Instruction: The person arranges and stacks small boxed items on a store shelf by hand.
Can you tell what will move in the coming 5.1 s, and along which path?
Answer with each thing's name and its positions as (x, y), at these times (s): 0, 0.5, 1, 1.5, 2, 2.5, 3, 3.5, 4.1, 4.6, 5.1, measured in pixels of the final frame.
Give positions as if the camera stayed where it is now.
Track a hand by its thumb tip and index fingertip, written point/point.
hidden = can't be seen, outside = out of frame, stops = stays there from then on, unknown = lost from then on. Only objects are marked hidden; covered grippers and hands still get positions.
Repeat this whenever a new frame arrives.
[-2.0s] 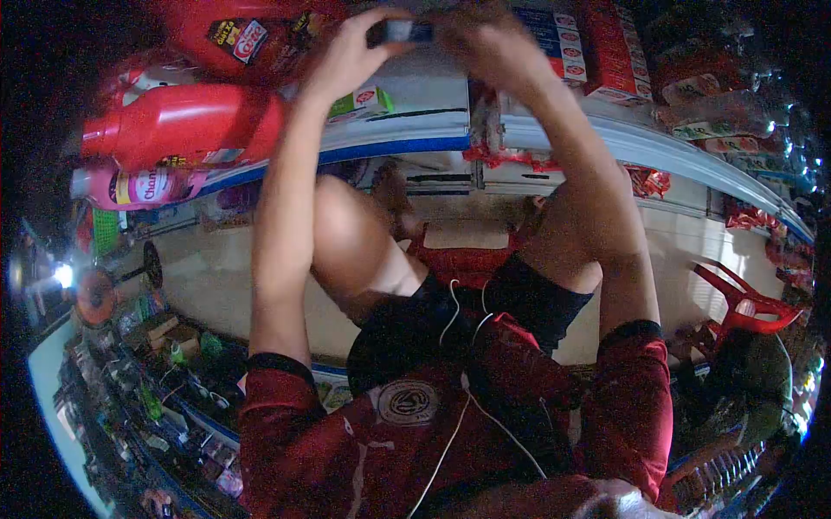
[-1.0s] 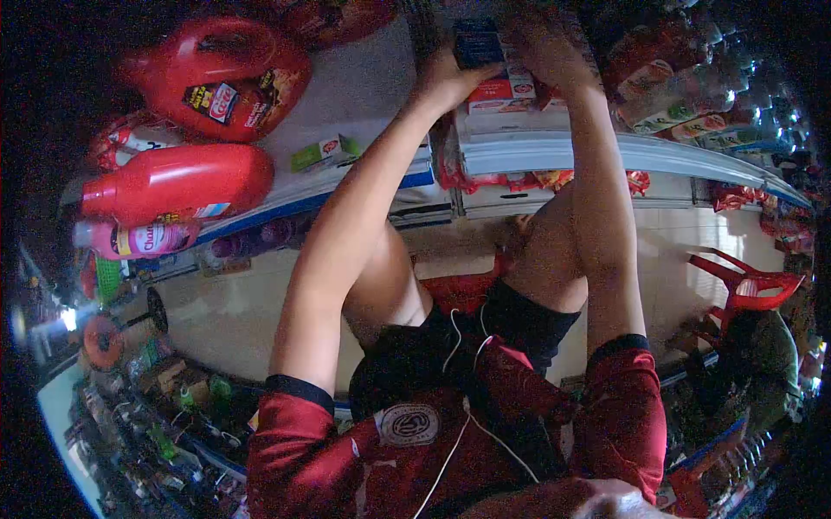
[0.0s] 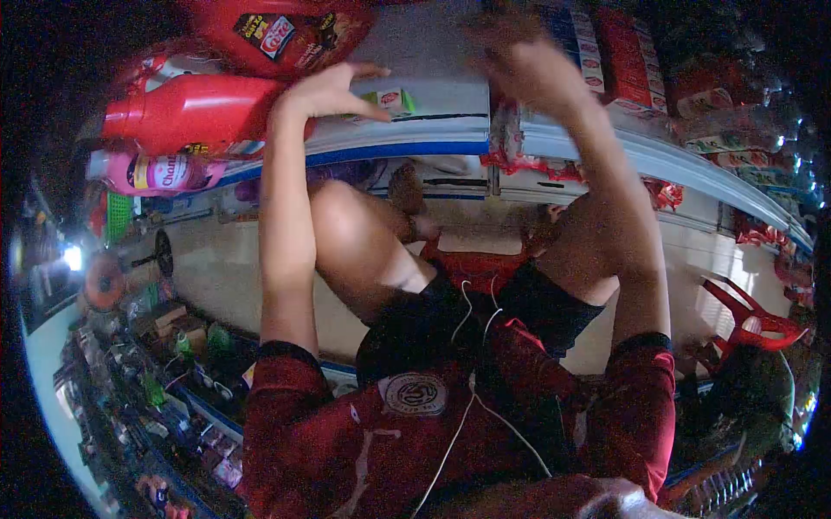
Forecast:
green and white soap box: (386, 103) (434, 23) outside (558, 1) (556, 1) (556, 1) (556, 1) outside outside (361, 102) (385, 105)
left hand: (387, 117)/(382, 71) (441, 52)/(429, 21) (563, 40)/outside (571, 47)/(545, 5) (564, 25)/(545, 4) (551, 11)/(541, 5) (540, 28)/(529, 2) (556, 19)/outside (444, 22)/outside (365, 111)/(361, 83) (403, 98)/(385, 42)
right hand: (484, 70)/(477, 44) (483, 43)/(484, 21) (595, 13)/outside (584, 11)/outside (634, 33)/(637, 21) (601, 20)/(603, 6) (585, 21)/(592, 2) (578, 8)/outside (487, 14)/outside (403, 102)/(387, 82) (477, 44)/(476, 19)

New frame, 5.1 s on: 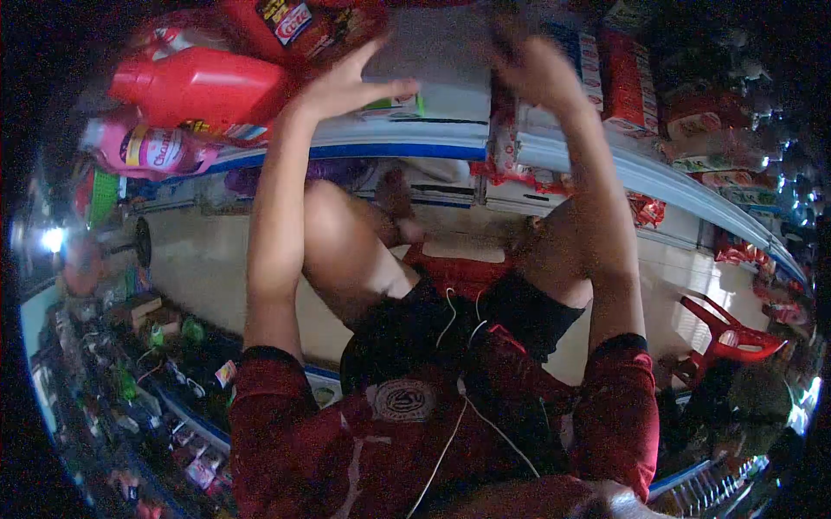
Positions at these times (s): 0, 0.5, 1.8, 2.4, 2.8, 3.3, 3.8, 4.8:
blue and white soap box: (570, 35) (571, 39) (382, 79) (402, 81) (384, 88) stops
blue and white soap box: (579, 51) (579, 51) (579, 51) (579, 51) (579, 51) (574, 53) (534, 37) (391, 80)
left hand: (412, 98)/(398, 42) (558, 65)/(551, 24) (397, 100)/(388, 61) (398, 116)/(411, 64) (442, 100)/(440, 37) (529, 76)/(559, 47) (510, 57)/(521, 20) (405, 60)/(400, 50)
right hand: (487, 55)/(488, 31) (575, 50)/(574, 29) (418, 84)/(412, 68) (590, 24)/(591, 6) (593, 46)/(596, 28) (590, 60)/(593, 34) (560, 39)/(554, 24) (488, 19)/(476, 7)

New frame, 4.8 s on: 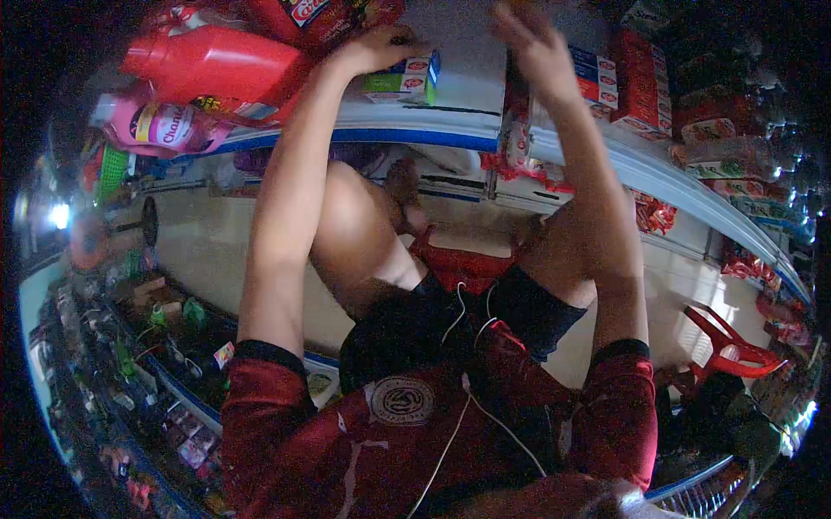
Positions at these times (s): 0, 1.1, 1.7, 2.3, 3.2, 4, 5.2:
blue and white soap box: (591, 60) (568, 49) (402, 27) (401, 39) hidden (406, 38) (406, 38)
blue and white soap box: (595, 75) (595, 75) (595, 75) (595, 75) (595, 75) (576, 53) (415, 23)
left hand: (421, 48)/(417, 38) (519, 63)/(546, 48) (398, 32)/(402, 12) (408, 44)/(400, 28) (535, 137)/(540, 100) (587, 83)/(579, 64) (408, 29)/(389, 16)
right hand: (506, 9)/outside (587, 55)/(593, 40) (435, 42)/(428, 26) (440, 49)/(433, 27) (608, 45)/(610, 27) (588, 75)/(589, 46) (434, 46)/(454, 9)

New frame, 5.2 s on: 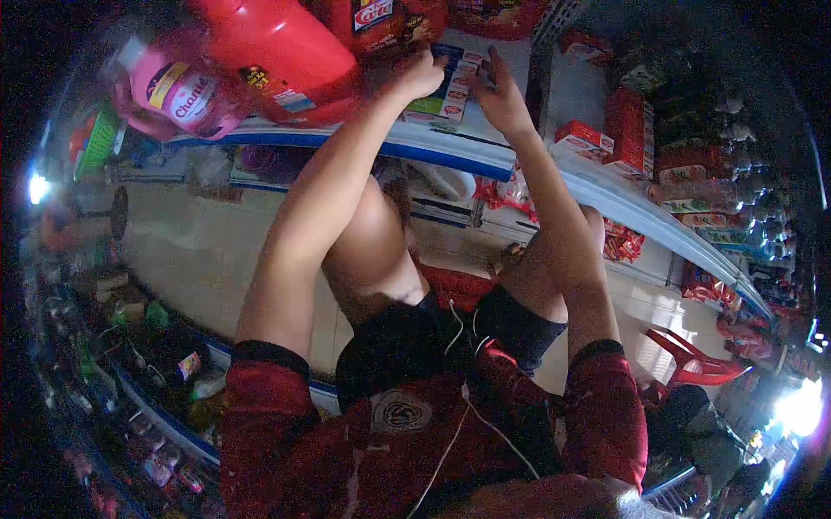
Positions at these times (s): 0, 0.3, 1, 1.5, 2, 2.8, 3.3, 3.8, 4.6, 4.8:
green and white soap box: (435, 109) (449, 115) (464, 122) (435, 113) stops
blue and white soap box: (453, 80) (461, 87) (476, 88) hidden hidden hidden (440, 76) stops
blue and white soap box: (457, 69) (462, 72) (476, 74) (452, 67) stops
pair of red and white soap boxes: (584, 140) (584, 140) (584, 140) (584, 140) (584, 140) (584, 140) (569, 133) (510, 119) (499, 123) (498, 128)
left hand: (446, 58)/(427, 41) (449, 57)/(420, 34) (447, 65)/(429, 47) (447, 62)/(432, 46) (445, 59)/(431, 35) (497, 71)/(496, 59) (540, 129)/(558, 110) (484, 126)/(483, 85) (484, 133)/(491, 102) (482, 133)/(491, 102)
right hand: (467, 79)/(490, 48) (466, 91)/(489, 60) (461, 131)/(469, 89) (463, 128)/(468, 88) (461, 126)/(467, 87) (614, 164)/(626, 152) (584, 147)/(589, 126) (525, 134)/(527, 113) (510, 141)/(516, 112) (580, 104)/(598, 90)

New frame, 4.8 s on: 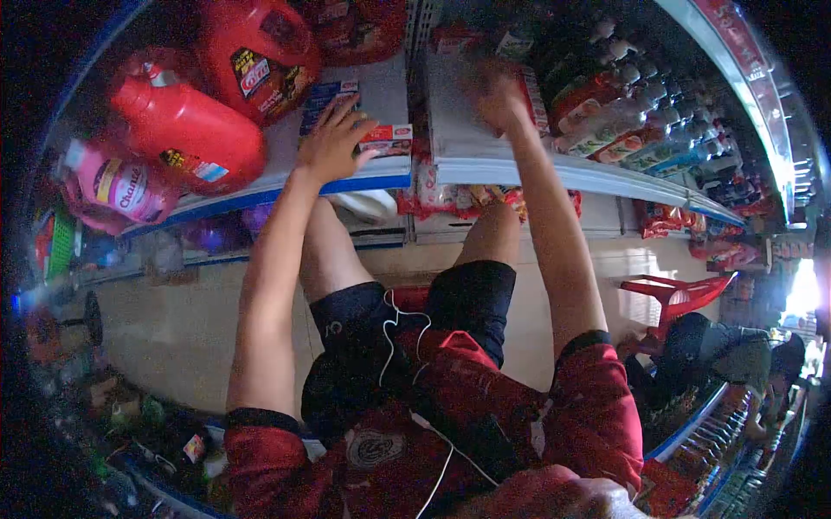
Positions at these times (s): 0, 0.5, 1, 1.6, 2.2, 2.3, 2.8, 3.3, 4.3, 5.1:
red and white soap box: (510, 69) (508, 71) (502, 66) (426, 71) (390, 109) (388, 114) (380, 121) stops
left hand: (372, 150)/(372, 120) (376, 152)/(371, 123) (382, 154)/(373, 108) (413, 103)/(391, 55) (385, 117)/(388, 98) (384, 122)/(386, 104) (344, 156)/(299, 100) (345, 153)/(294, 118) (340, 153)/(298, 118) (336, 154)/(297, 122)
right hand: (453, 91)/(469, 72) (491, 67)/(513, 57) (483, 67)/(512, 57) (403, 87)/(423, 58) (410, 111)/(413, 94) (407, 115)/(409, 102) (392, 149)/(400, 115) (386, 125)/(391, 99) (353, 96)/(344, 85) (444, 72)/(453, 53)

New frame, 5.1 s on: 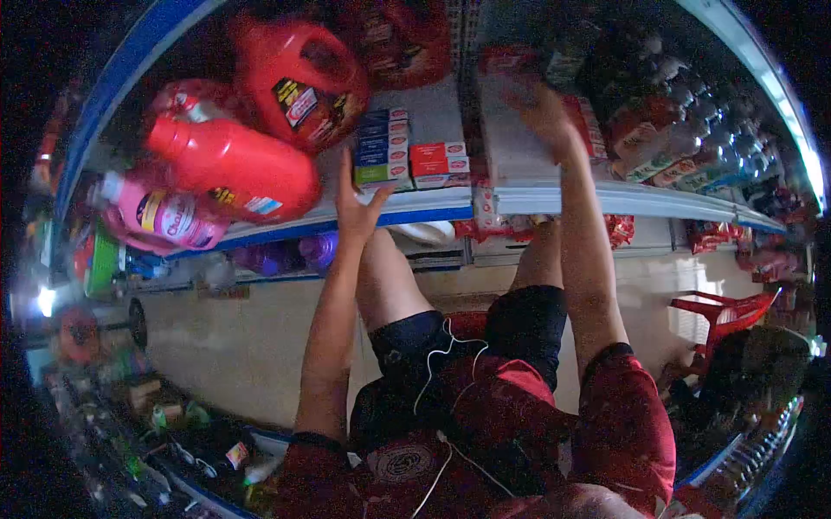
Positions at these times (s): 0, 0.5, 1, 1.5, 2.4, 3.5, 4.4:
red and white soap box: (576, 103) (561, 104) (532, 88) (434, 131) (439, 141) stops
left hand: (394, 186)/(350, 152) (555, 127)/(529, 77) (514, 92)/(507, 73) (433, 136)/(429, 123) (431, 141)/(424, 131) (436, 145)/(427, 130) (558, 131)/(542, 100)
right hand: (498, 97)/(505, 76) (562, 106)/(570, 91) (538, 102)/(542, 82) (454, 135)/(453, 121) (456, 146)/(456, 129) (450, 168)/(446, 132) (579, 118)/(592, 117)

